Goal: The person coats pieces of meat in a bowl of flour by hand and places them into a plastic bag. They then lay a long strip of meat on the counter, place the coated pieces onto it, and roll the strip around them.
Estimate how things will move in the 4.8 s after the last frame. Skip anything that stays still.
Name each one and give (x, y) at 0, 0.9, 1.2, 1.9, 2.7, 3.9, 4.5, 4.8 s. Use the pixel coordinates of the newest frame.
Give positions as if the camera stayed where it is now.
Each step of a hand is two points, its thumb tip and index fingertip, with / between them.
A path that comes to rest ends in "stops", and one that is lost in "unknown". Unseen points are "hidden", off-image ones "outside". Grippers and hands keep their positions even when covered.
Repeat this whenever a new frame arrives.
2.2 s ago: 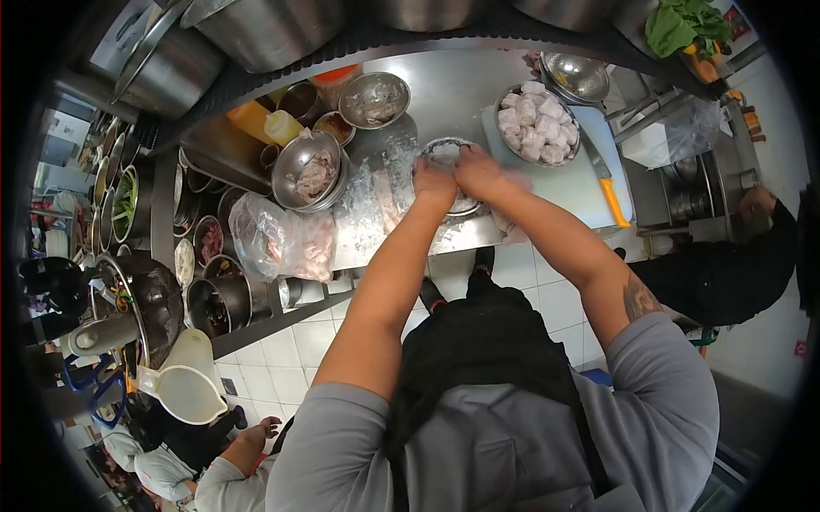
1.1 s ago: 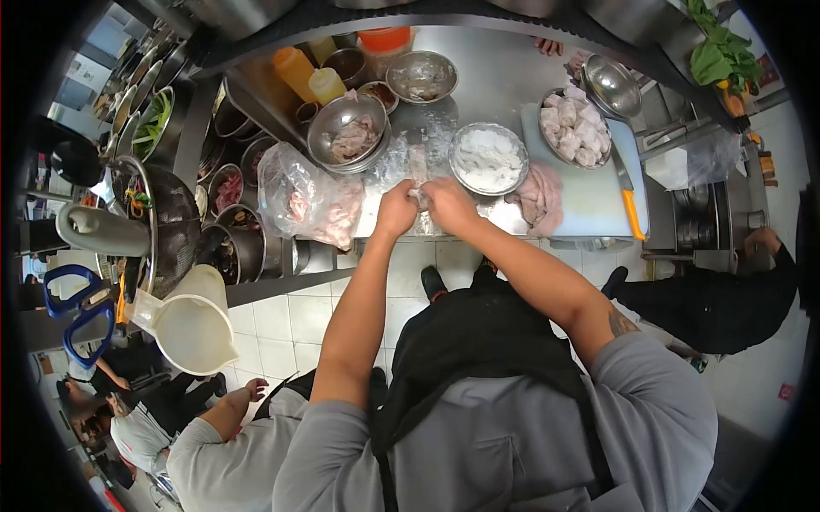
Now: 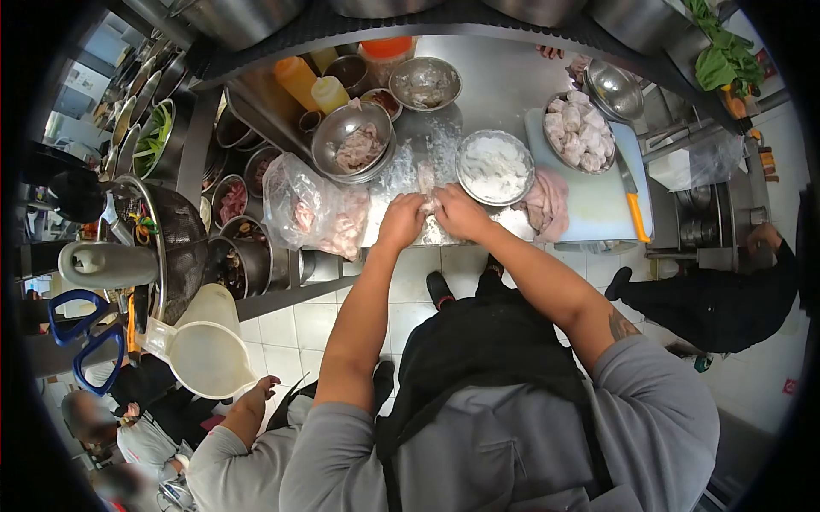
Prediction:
thin meat strip (rolled): (428, 195) (433, 190) (431, 194) (427, 198) (429, 188) (469, 191) (478, 178) (477, 174)
left hand: (424, 214)/(426, 198) (428, 208)/(425, 187) (428, 209)/(426, 189) (415, 200)/(411, 181) (430, 196)/(428, 181) (468, 189)/(465, 177) (438, 235)/(435, 229) (444, 242)/(441, 235)
right hand: (438, 208)/(437, 191) (442, 199)/(441, 188) (440, 203)/(438, 191) (442, 205)/(443, 191) (442, 194)/(444, 175) (487, 202)/(480, 183) (493, 178)/(479, 163) (495, 178)/(476, 162)

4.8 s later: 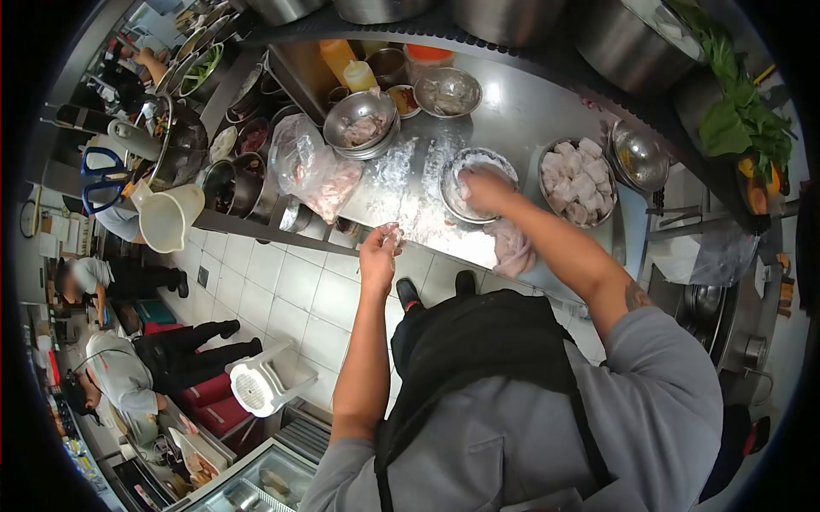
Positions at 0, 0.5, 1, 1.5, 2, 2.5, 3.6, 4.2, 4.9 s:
thin meat strip (rolled): (464, 189) (462, 189) (464, 190) (473, 172) (476, 178) (472, 178) (473, 177) (471, 175) (480, 184)
left hand: (395, 232)/(397, 226) (393, 229)/(394, 222) (396, 225)/(397, 218) (471, 183)/(464, 173) (466, 168)/(473, 162) (458, 173)/(467, 163) (464, 172)/(470, 160) (469, 178)/(467, 164) (466, 180)/(465, 170)
right hand: (473, 196)/(462, 176) (475, 197)/(462, 177) (476, 198)/(462, 180) (476, 172)/(477, 158) (483, 197)/(478, 159) (477, 198)/(473, 158) (481, 196)/(475, 157) (475, 189)/(472, 162) (491, 199)/(482, 167)

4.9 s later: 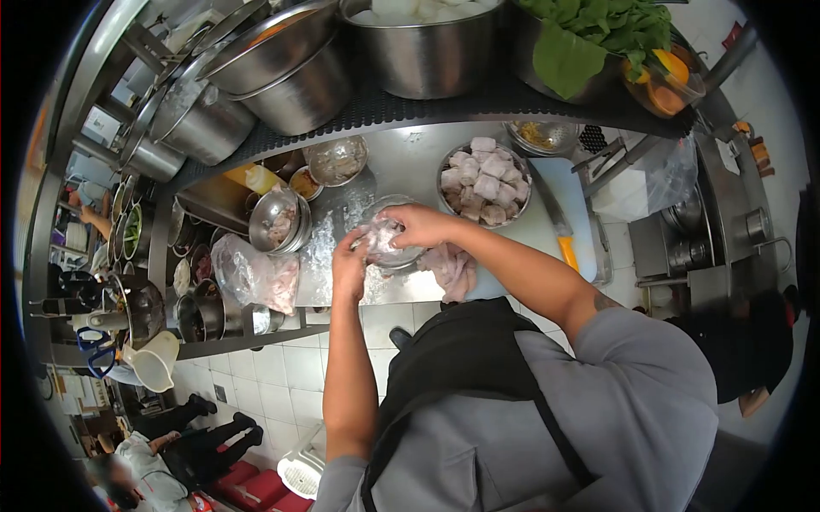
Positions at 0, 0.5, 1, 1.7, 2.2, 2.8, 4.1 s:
thin meat strip (rolled): (383, 237) (518, 148) (519, 159) hidden hidden hidden hidden
left hand: (369, 239)/(368, 229) (323, 287)/(324, 277) (327, 293)/(329, 283) (322, 251)/(306, 238) (301, 292)/(291, 284) (276, 411)/(272, 407) (290, 408)/(287, 404)
right hand: (395, 247)/(379, 221) (519, 152)/(524, 136) (522, 153)/(527, 148) (435, 171)/(431, 159) (329, 235)/(325, 220) (277, 191)/(277, 183) (264, 286)/(256, 283)

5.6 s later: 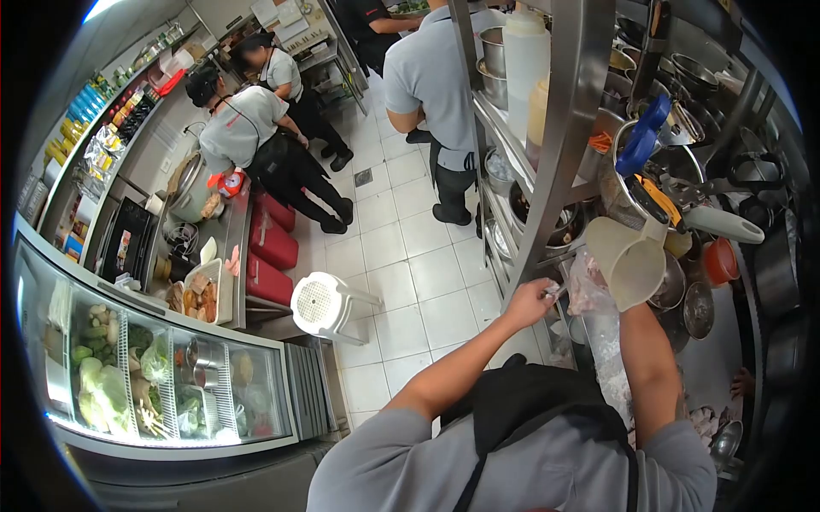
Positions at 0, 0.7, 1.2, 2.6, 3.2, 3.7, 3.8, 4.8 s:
long thin meat strip: hidden hidden hidden (633, 247) (630, 262) (625, 257) (623, 259) (554, 292)
clear plastic bag of meat: (588, 287) (588, 287) (623, 276) (607, 279) stops
left hand: (551, 295)/(554, 284) (562, 294)/(564, 282) (618, 248)/(621, 232) (634, 244)/(638, 247) (605, 253)/(612, 244) (620, 259)/(620, 259) (620, 258)/(620, 256) (587, 253)/(581, 250)
right hand: (608, 260)/(608, 260) (630, 254)/(622, 257) (640, 228)/(636, 238) (649, 255)/(639, 233) (653, 279)/(648, 278) (634, 265)/(636, 258) (632, 261)/(636, 255) (606, 261)/(608, 256)

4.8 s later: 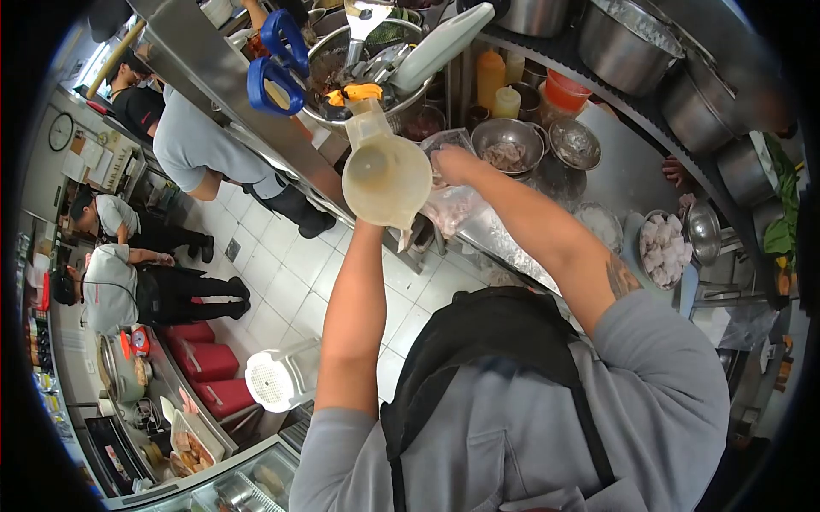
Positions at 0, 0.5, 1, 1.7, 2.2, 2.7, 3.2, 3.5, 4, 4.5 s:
long thin meat strip: (405, 236) (423, 217) (417, 191) (445, 175) (552, 188) (569, 209) (549, 204) (541, 209) stops
left hand: (406, 181)/(402, 182) (421, 177)/(419, 175) (405, 176)/(403, 172) (443, 171)/(443, 162) (529, 214)/(534, 214) (540, 248)/(543, 246) (522, 242)/(521, 239) (515, 249)/(514, 252) (506, 254)/(500, 256) (516, 239)/(528, 231)
right hand: (439, 172)/(439, 166) (431, 178)/(425, 174) (424, 172)/(428, 170) (444, 182)/(444, 177) (552, 161)/(542, 156) (578, 170)/(571, 166) (556, 173)/(552, 172) (551, 180)/(550, 179) (558, 177)/(556, 175) (541, 252)/(540, 241)

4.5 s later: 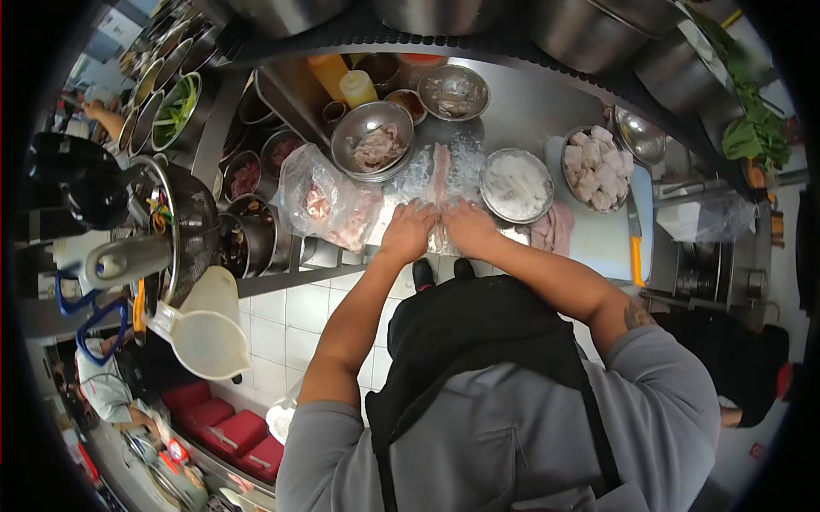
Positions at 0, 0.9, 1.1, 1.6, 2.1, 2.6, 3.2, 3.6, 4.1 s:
left hand: (422, 230)/(433, 215) (419, 253)/(433, 244) (417, 255)/(433, 245) (418, 226)/(429, 212) (423, 208)/(432, 190) (420, 236)/(429, 215) (377, 250)/(375, 228) (317, 309)/(311, 295) (300, 328)/(296, 315)
right hand: (455, 231)/(450, 218) (463, 255)/(454, 243) (462, 258)/(451, 247) (454, 228)/(449, 215) (446, 177)/(444, 167) (455, 171)/(447, 164) (405, 191)/(397, 185) (315, 206)/(314, 203) (314, 206)/(313, 200)

